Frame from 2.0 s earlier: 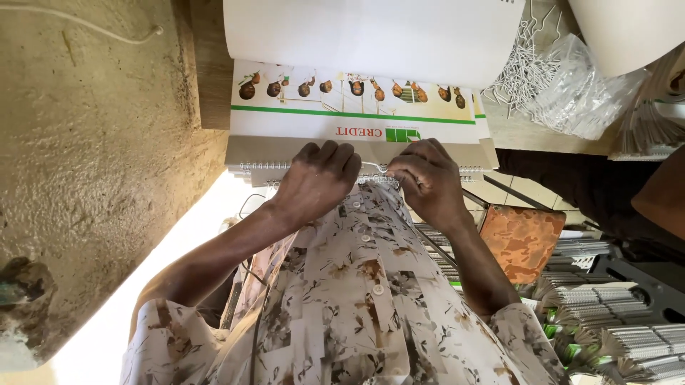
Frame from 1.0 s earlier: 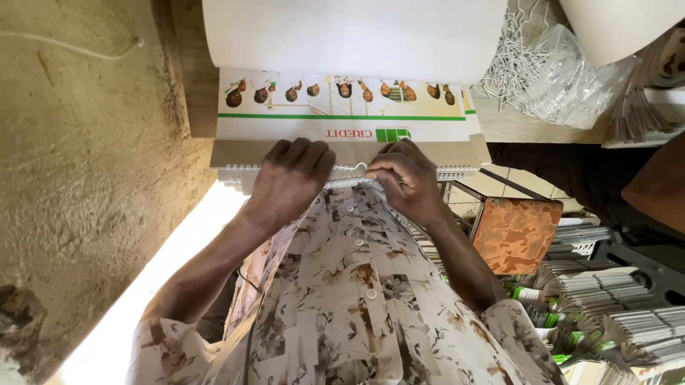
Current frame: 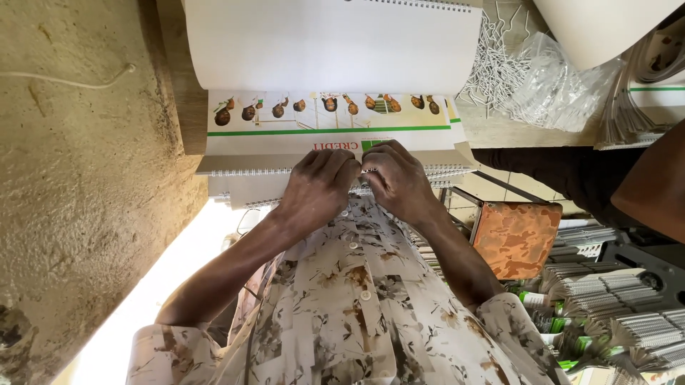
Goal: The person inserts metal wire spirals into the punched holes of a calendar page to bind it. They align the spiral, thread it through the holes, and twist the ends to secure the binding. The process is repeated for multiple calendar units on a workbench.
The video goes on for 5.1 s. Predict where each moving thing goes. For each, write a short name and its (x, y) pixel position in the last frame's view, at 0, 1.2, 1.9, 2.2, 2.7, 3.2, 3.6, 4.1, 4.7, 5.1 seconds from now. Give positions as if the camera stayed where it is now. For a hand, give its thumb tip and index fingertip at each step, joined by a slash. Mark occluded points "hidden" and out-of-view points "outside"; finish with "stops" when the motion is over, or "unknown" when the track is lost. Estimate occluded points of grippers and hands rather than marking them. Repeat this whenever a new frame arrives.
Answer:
spiral-bound CREDIT calendar: hidden (352, 170) (345, 146) (348, 153) (351, 175) (352, 174) (349, 162) stops
white wire hanger hook: (363, 171) hidden hidden (361, 156) stops
white wire hanger hook: hidden hidden hidden (375, 169) (385, 179) (366, 182) (369, 175) (377, 173) (380, 170) (377, 166)
left hand: (344, 163)/(352, 174) (317, 136)/(322, 148) (320, 194)/(322, 188) (322, 180)/(327, 190) (344, 179)/(342, 187) (325, 176)/(329, 189) (353, 171)/(358, 174) (354, 168)/(365, 177) (362, 160)/(365, 168) (367, 160)/(368, 167)
right hand: (360, 170)/(360, 169) (475, 121)/(473, 121) (483, 130)/(473, 127) (399, 172)/(386, 172) (406, 181)/(397, 183) (383, 185)/(374, 189) (379, 172)/(377, 174) (379, 168)/(378, 169) stops

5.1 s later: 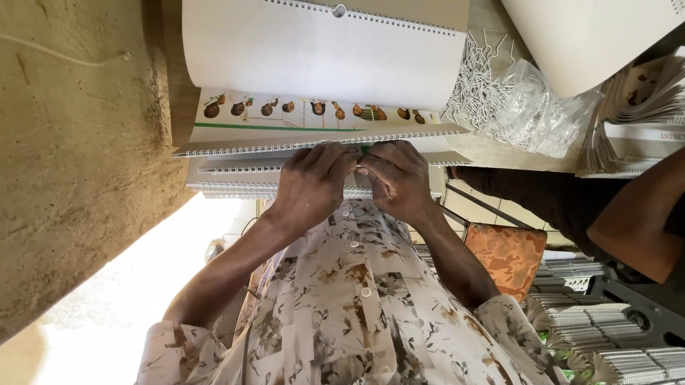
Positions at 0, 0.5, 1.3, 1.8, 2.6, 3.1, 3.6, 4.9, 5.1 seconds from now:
right hand: (359, 163)/(358, 166) (367, 164)/(364, 162) (373, 165)/(369, 162) (369, 162)/(367, 166) (376, 159)/(375, 161) (385, 158)/(385, 157) (382, 159)/(382, 161) (391, 157)/(389, 160) (392, 160)/(388, 158)

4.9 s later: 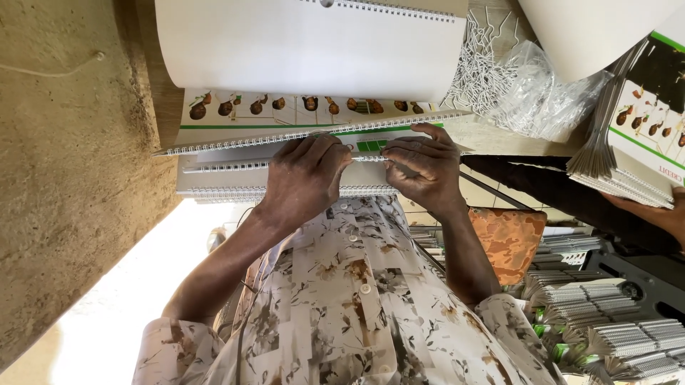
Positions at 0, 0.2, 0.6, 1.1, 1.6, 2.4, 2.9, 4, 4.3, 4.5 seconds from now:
left hand: (348, 153)/(346, 157) (348, 152)/(346, 158) (349, 152)/(346, 157) (348, 153)/(345, 157) (346, 151)/(345, 155) (347, 148)/(344, 153) (349, 142)/(338, 146) stops
right hand: (387, 156)/(385, 159) (389, 159)/(385, 158) (390, 159)/(388, 157) (390, 156)/(389, 157) (394, 159)/(393, 157) (399, 157)/(397, 153) (398, 155)/(396, 152) (400, 153)/(397, 148) stops

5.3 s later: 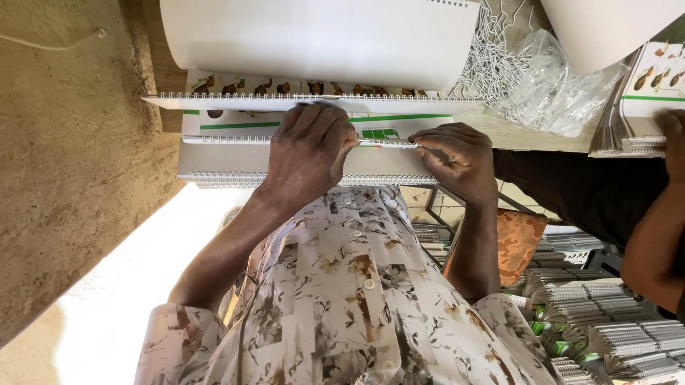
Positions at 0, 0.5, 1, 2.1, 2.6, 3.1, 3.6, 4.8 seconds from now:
right hand: (418, 147)/(415, 145) (420, 149)/(419, 144) (422, 150)/(420, 146) (426, 151)/(427, 148) (429, 148)/(431, 144) (428, 148)/(433, 142) (452, 144)/(449, 140) (454, 134)/(450, 132)

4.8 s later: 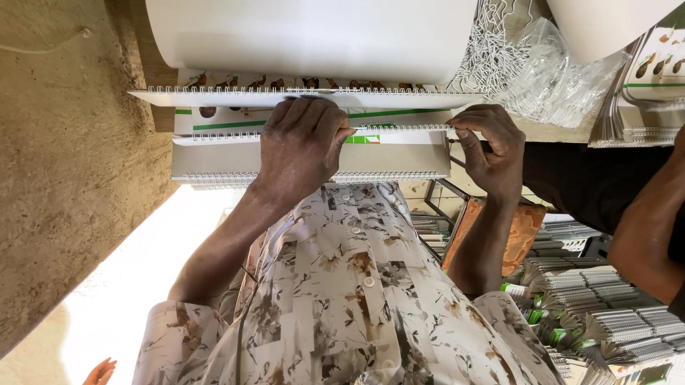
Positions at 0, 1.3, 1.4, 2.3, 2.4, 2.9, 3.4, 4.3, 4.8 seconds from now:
right hand: (454, 126)/(451, 124) (471, 129)/(472, 124) (470, 126)/(468, 121) (474, 127)/(466, 123) (473, 128)/(466, 124) (463, 134)/(463, 124) (462, 128)/(462, 123) (458, 132)/(459, 124) (456, 134)/(456, 132)

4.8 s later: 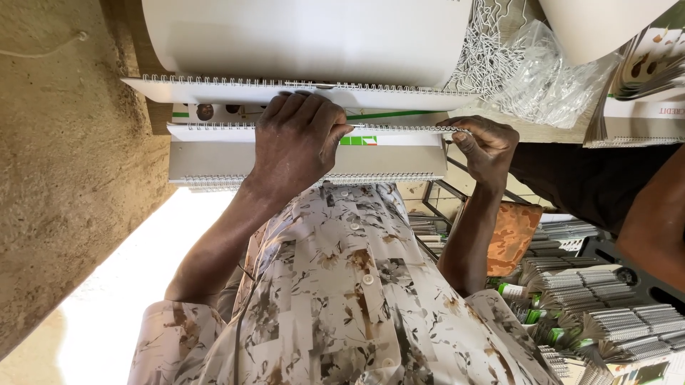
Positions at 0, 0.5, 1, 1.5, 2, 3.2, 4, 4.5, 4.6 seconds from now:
right hand: (455, 132)/(454, 130) (449, 135)/(454, 127) (449, 133)/(452, 129) (444, 134)/(450, 130) (443, 133)/(449, 129) (437, 131)/(440, 126) (430, 129)/(433, 129) (428, 127)/(428, 124) (428, 127)/(427, 124)

